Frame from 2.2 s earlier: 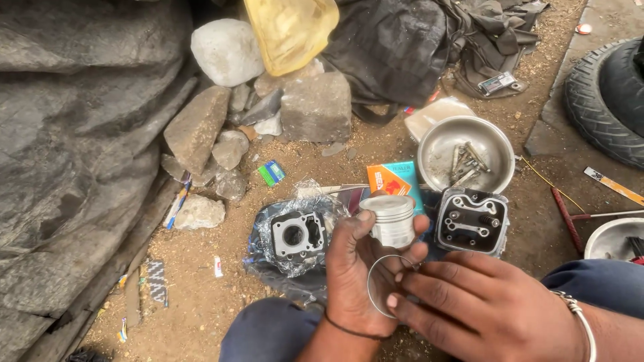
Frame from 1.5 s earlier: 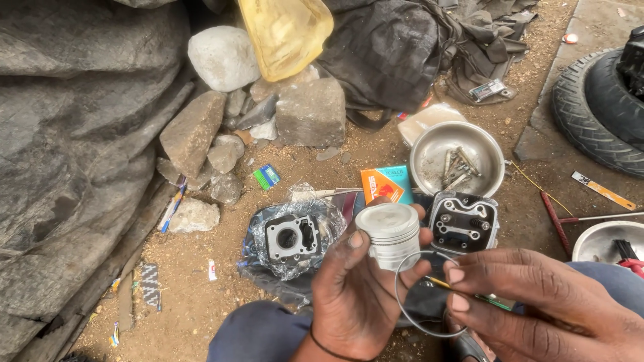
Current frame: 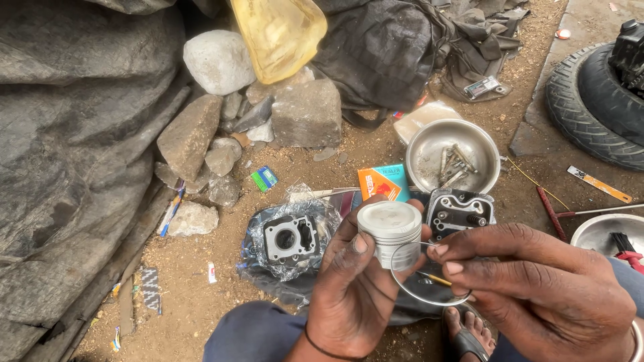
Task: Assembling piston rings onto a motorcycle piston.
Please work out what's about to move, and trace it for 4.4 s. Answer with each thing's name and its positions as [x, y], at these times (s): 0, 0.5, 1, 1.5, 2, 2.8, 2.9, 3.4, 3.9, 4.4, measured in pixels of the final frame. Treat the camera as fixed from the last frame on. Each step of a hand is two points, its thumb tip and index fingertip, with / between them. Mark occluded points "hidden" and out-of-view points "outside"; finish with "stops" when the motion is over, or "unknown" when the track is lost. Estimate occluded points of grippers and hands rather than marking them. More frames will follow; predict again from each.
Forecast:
silver motorcycle piston: [391, 232] [392, 231] [394, 232] [394, 236] [393, 238] [386, 235] [383, 237] [377, 231] stops
thin metal piston ring: [431, 274] [429, 274] [428, 275] [425, 277] [426, 275] [426, 250] [418, 256] [412, 251] [411, 240] [396, 227]
left hand: [359, 237]/[387, 202] [359, 235]/[389, 201] [361, 234]/[395, 203] [359, 235]/[396, 205] [352, 230]/[394, 207] [351, 224]/[399, 216] [354, 225]/[398, 217] [366, 230]/[391, 215] [368, 236]/[381, 210] [350, 236]/[380, 204]
right hand: [468, 283]/[453, 264] [467, 283]/[453, 261] [468, 285]/[454, 262] [465, 288]/[452, 267] [460, 287]/[446, 266] [456, 253]/[434, 239] [451, 255]/[429, 244] [436, 323]/[424, 240] [415, 276]/[416, 238] [414, 260]/[414, 237]

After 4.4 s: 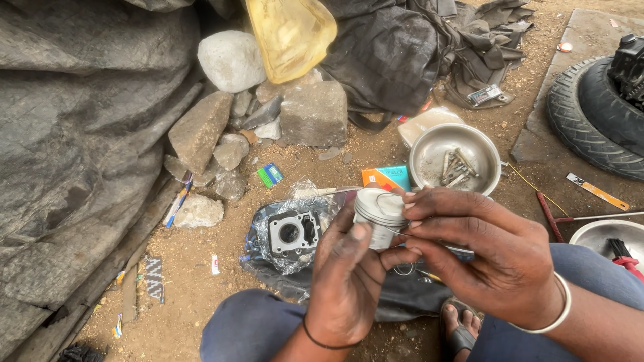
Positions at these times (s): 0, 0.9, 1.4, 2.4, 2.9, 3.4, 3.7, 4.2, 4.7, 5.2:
silver motorcycle piston: [378, 216] [378, 219] [382, 229] [402, 262] [401, 253] [401, 252] [403, 257] [399, 253] stops
thin metal piston ring: [397, 214] [386, 216] [388, 221] [417, 256] [408, 246] [405, 236] [408, 242] stops
left hand: [354, 222]/[383, 195] [360, 222]/[369, 192] [348, 214]/[386, 199] [411, 283]/[357, 191] [419, 282]/[377, 198] [404, 271]/[384, 214] [385, 265]/[391, 218] [394, 289]/[392, 227] [405, 271]/[395, 226] [406, 273]/[398, 225]
right hand: [414, 246]/[415, 224] [412, 249]/[412, 223] [409, 248]/[423, 233] [439, 299]/[411, 222] [419, 284]/[404, 230] [419, 246]/[409, 237] [421, 254]/[417, 240] [421, 259]/[420, 245] [422, 263]/[423, 245] [422, 262]/[425, 250]

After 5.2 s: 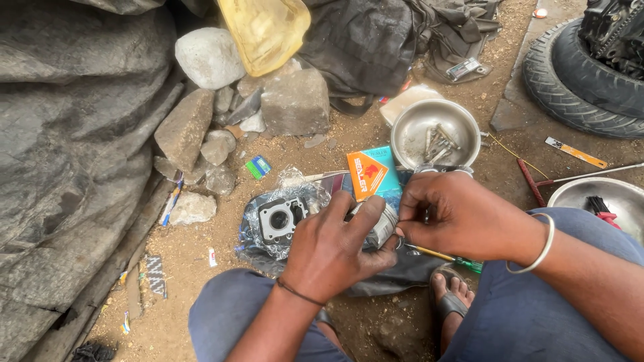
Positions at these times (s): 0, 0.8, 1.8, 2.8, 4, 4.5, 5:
silver motorcycle piston: [380, 224] [374, 211] [372, 206] [377, 201] [401, 225] stops
thin metal piston ring: [388, 215] [381, 203] [379, 196] [383, 192] [413, 222] stops
left hand: [390, 246]/[378, 199] [387, 232]/[361, 189] [390, 227]/[358, 182] [392, 224]/[362, 178] [409, 253]/[370, 190] [414, 253]/[379, 192] [413, 251]/[385, 197]
right hand: [405, 233]/[407, 221] [405, 223]/[396, 216] [404, 217]/[395, 212] [405, 215]/[395, 212] [419, 259]/[390, 198] [425, 260]/[395, 198] [427, 258]/[393, 195]

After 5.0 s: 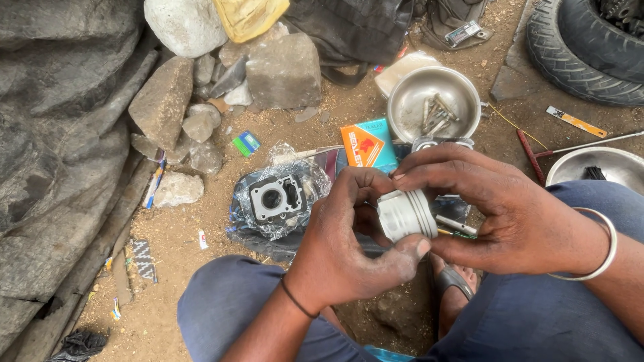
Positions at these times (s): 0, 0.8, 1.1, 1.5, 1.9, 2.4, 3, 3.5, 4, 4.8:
silver motorcycle piston: [406, 216] [404, 212] [392, 205] [393, 200] [402, 208] [402, 212] [404, 213] [396, 208] [406, 206] [406, 215]
thin metal piston ring: [419, 213] [416, 210] [404, 206] [405, 201] [414, 211] [414, 216] [416, 218] [408, 214] [417, 212] [419, 221]
left hand: [422, 247]/[390, 187] [414, 240]/[382, 189] [385, 224]/[381, 168] [383, 218]/[386, 168] [386, 228]/[394, 171] [388, 228]/[396, 177] [394, 231]/[399, 180] [390, 230]/[394, 174] [382, 229]/[398, 171] [394, 234]/[400, 176]
right hand: [436, 253]/[399, 185] [429, 248]/[390, 181] [415, 240]/[399, 171] [412, 246]/[413, 173] [413, 253]/[423, 190] [412, 259]/[427, 195] [416, 254]/[427, 200] [416, 251]/[413, 195] [415, 247]/[433, 188] [421, 252]/[429, 195]

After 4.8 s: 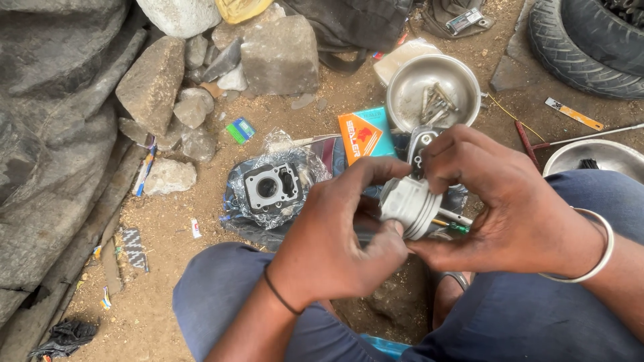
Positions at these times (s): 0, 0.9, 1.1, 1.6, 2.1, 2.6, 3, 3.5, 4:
left hand: [396, 227]/[402, 167] [405, 240]/[413, 198] [403, 233]/[410, 197] [402, 236]/[407, 198] [396, 229]/[399, 170] [395, 228]/[399, 176] [398, 225]/[397, 181] [397, 231]/[392, 172] [401, 246]/[413, 217]

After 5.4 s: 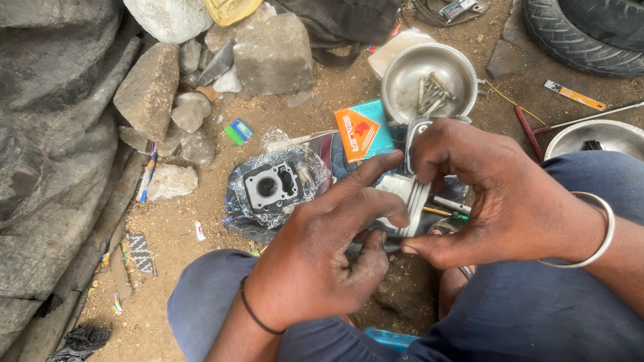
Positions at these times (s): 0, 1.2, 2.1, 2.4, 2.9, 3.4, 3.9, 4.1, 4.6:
thin metal piston ring: [416, 206] [414, 205] [414, 199] [416, 202] [418, 201] [415, 200] [418, 198] [426, 193] [422, 197]
left hand: [376, 241]/[398, 214] [375, 244]/[393, 215] [380, 242]/[380, 191] [386, 242]/[389, 168] [393, 241]/[395, 163] [391, 240]/[389, 167] [398, 235]/[388, 165] [403, 230]/[393, 174] [394, 248]/[393, 173]
right hand: [418, 251]/[424, 183] [416, 249]/[426, 182] [421, 246]/[418, 172] [426, 248]/[422, 170] [429, 250]/[420, 168] [425, 255]/[416, 159] [421, 246]/[405, 161] [425, 244]/[407, 155] [424, 250]/[412, 158]

